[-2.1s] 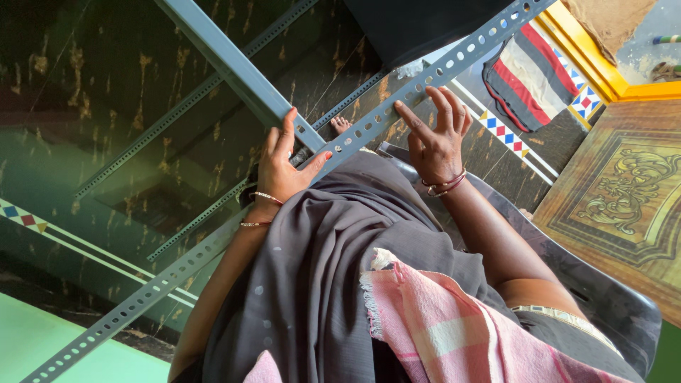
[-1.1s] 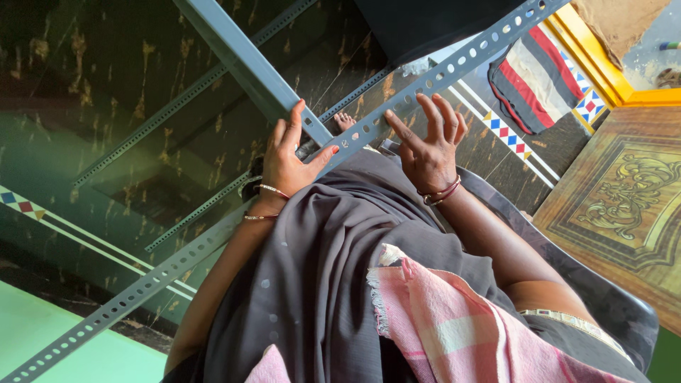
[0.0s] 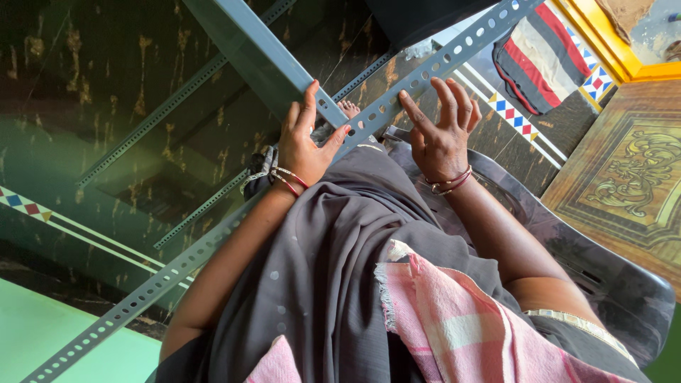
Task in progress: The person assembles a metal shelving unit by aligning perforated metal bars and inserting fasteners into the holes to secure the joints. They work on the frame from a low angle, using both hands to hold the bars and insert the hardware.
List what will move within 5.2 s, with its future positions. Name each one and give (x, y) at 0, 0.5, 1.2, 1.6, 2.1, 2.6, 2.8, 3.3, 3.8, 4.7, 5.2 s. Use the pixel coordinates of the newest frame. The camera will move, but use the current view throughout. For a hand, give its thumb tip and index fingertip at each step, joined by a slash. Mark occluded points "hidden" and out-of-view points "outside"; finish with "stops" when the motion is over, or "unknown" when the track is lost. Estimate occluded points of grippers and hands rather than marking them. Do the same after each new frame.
grey metal shelf panel: (257, 57) (258, 57) (260, 56) (260, 57) (261, 57) (262, 60) (258, 58) (256, 59) (252, 68) (248, 84) (250, 84)
long perforated metal angle bar: (346, 139) (347, 138) (347, 138) (347, 138) (347, 139) (345, 141) (343, 141) (337, 147) (325, 155) (317, 153) (316, 149)
left hand: (348, 130)/(312, 79) (343, 125)/(315, 79) (339, 120)/(318, 77) (339, 120)/(318, 78) (340, 120)/(319, 78) (339, 122)/(320, 80) (336, 112)/(329, 80) (335, 104)/(331, 92) (317, 115)/(312, 106) (300, 126)/(290, 97) (300, 117)/(291, 89)
right hand: (419, 124)/(401, 99) (414, 133)/(393, 105) (409, 140)/(385, 114) (401, 144)/(375, 120) (397, 147)/(366, 128) (395, 149)/(364, 130) (393, 149)/(362, 131) (390, 148)/(358, 132) (380, 146)/(350, 138) (382, 138)/(361, 121) (381, 142)/(356, 120)

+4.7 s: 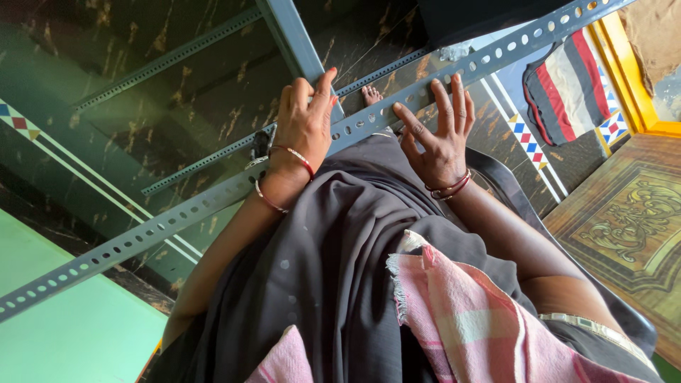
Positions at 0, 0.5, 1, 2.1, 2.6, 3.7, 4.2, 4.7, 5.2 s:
grey metal shelf panel: (294, 45) (295, 45) (293, 42) (290, 43) (290, 44) (309, 48) (293, 45) (275, 44) (282, 45)
long perforated metal angle bar: (343, 132) (343, 127) (343, 126) (342, 125) (343, 127) (358, 126) (332, 123) (310, 130) (310, 134)
left hand: (335, 99)/(333, 68) (338, 90)/(335, 59) (338, 90)/(336, 59) (339, 89)/(337, 57) (341, 91)/(338, 58) (356, 88)/(361, 57) (331, 89)/(335, 60) (309, 90)/(314, 77) (314, 91)/(320, 77)
right hand: (409, 131)/(395, 108) (408, 133)/(391, 106) (407, 135)/(386, 108) (393, 142)/(364, 119) (388, 145)/(358, 126) (394, 143)/(373, 123) (366, 144)/(336, 128) (345, 135)/(318, 131) (355, 126)/(318, 133)

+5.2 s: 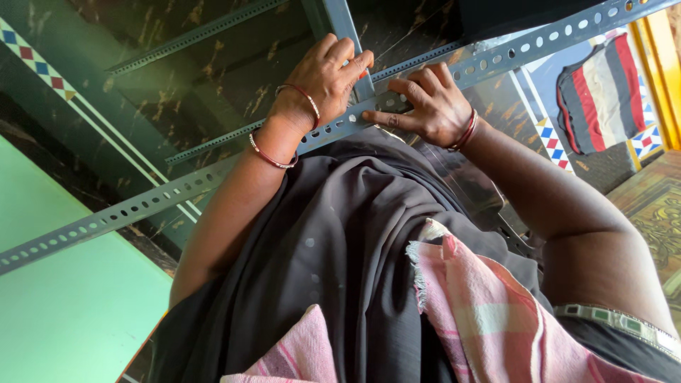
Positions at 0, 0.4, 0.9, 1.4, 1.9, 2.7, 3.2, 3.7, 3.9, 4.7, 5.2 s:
grey metal shelf panel: (335, 23) (335, 25) (336, 23) (335, 24) (332, 7) (337, 14) stops
long perforated metal angle bar: (353, 118) (355, 120) (359, 116) (359, 115) (377, 109) (383, 108) stops
left hand: (359, 74)/(368, 60) (362, 80)/(375, 61) (363, 84)/(376, 64) (362, 84)/(374, 67) (368, 86)/(377, 67) (361, 92)/(351, 32) (353, 101)/(347, 40) (361, 105)/(367, 42) (359, 100)/(366, 41) (370, 95)/(370, 71) (366, 89)/(367, 70)
right hand: (396, 114)/(359, 117) (407, 114)/(371, 115) (393, 125)/(392, 98) (395, 126)/(392, 98) (392, 131)/(393, 100) (373, 93)/(372, 70) (365, 100)/(357, 79) (363, 99)/(362, 73) (368, 92)/(368, 70) (394, 84)/(387, 71) (373, 99)/(375, 76)

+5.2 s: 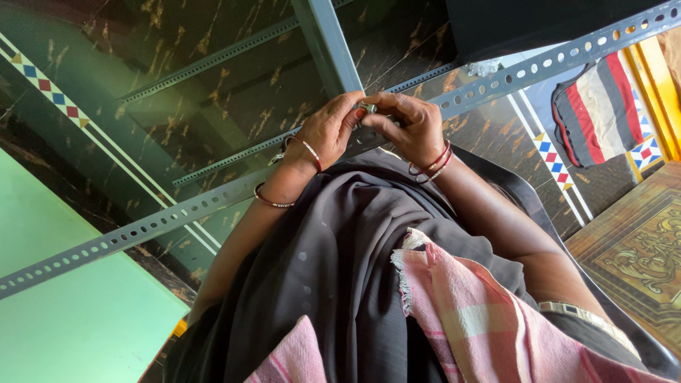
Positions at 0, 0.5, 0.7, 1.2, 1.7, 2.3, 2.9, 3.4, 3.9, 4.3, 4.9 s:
grey metal shelf panel: (327, 48) (327, 48) (327, 48) (327, 48) (327, 48) (327, 48) (330, 54) (331, 56) (328, 56) (326, 54) (317, 60)
long perforated metal angle bar: (362, 137) (362, 137) (362, 137) (362, 137) (362, 137) (362, 137) (362, 137) (362, 137) (362, 137) (362, 137) (338, 141)
small silver bolt: (364, 107) (363, 106) (363, 106) (361, 104) (364, 105) (366, 111) hidden hidden hidden hidden (347, 142)
small silver nut: (371, 109) (370, 108) (370, 108) (368, 105) (411, 84) hidden hidden hidden hidden hidden hidden
left hand: (360, 112)/(360, 95) (358, 112)/(360, 98) (359, 112)/(361, 98) (360, 111)/(361, 99) (363, 112)/(362, 101) (363, 113)/(362, 106) (353, 99)/(343, 102) (346, 95)/(341, 101) (346, 95)/(340, 100) (340, 99)/(335, 102) (319, 106)/(316, 107)
right hand: (367, 120)/(368, 99) (366, 117)/(369, 102) (370, 116)/(371, 98) (374, 116)/(373, 98) (404, 95)/(397, 83) (367, 126)/(362, 95) (378, 137)/(379, 126) (370, 148)/(363, 132) (376, 140)/(377, 131) (372, 135)/(374, 124) (370, 142)/(370, 117)

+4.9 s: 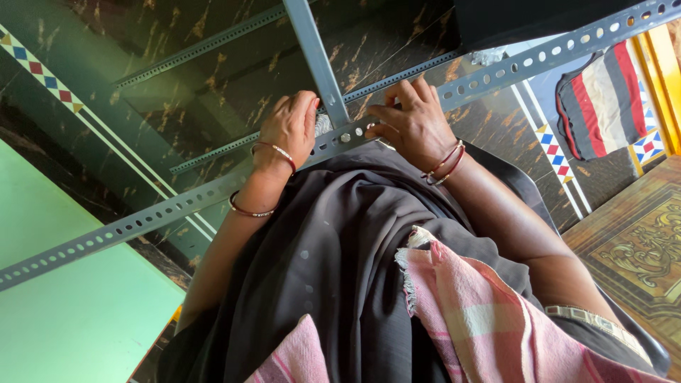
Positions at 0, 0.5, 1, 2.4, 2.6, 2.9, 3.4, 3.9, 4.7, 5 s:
grey metal shelf panel: (314, 55) (311, 58) (313, 57) (298, 25) (287, 5) outside (308, 16) (304, 23) outside (309, 6)
long perforated metal angle bar: (335, 143) (333, 144) (337, 138) (332, 149) (341, 144) (356, 141) (354, 162) (392, 168) (369, 147) (387, 145)
left hand: (317, 101)/(313, 103) (350, 135)/(317, 98) (348, 141)/(325, 134) (346, 153)/(332, 138) (344, 154)/(332, 146) (346, 154)/(332, 148) (324, 161)/(311, 151) (334, 169)/(342, 156) (352, 159)/(357, 142) (365, 167)/(369, 155)
right hand: (369, 139)/(369, 113) (367, 140)/(365, 116) (403, 172)/(397, 165) (358, 146)/(343, 142) (355, 148)/(338, 145) (355, 152)/(342, 150) (339, 152)/(321, 143) (332, 161)/(322, 156) (350, 147)/(340, 145) (360, 160)/(351, 160)

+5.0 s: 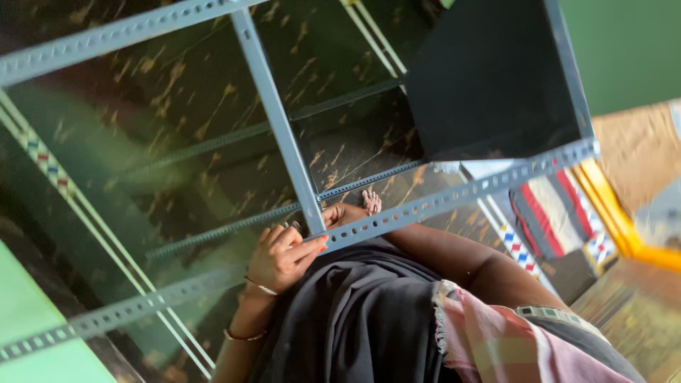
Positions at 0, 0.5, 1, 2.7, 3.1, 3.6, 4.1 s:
grey metal shelf panel: (279, 126) (284, 128) (277, 145) (383, 161) (401, 157) (396, 163) (398, 164)
long perforated metal angle bar: (322, 244) (328, 244) (308, 247) (355, 102) (389, 116) (387, 121) (388, 122)
left hand: (321, 248)/(325, 238) (329, 250)/(331, 240) (311, 255)/(314, 241) (354, 103)/(351, 96) (386, 110)/(384, 100) (387, 114)/(383, 104) (389, 115)/(385, 105)
right hand: (323, 236)/(315, 236) (332, 245)/(331, 247) (323, 249)/(319, 253) (332, 88)/(318, 77) (356, 98)/(351, 91) (362, 107)/(357, 101) (366, 109)/(359, 103)

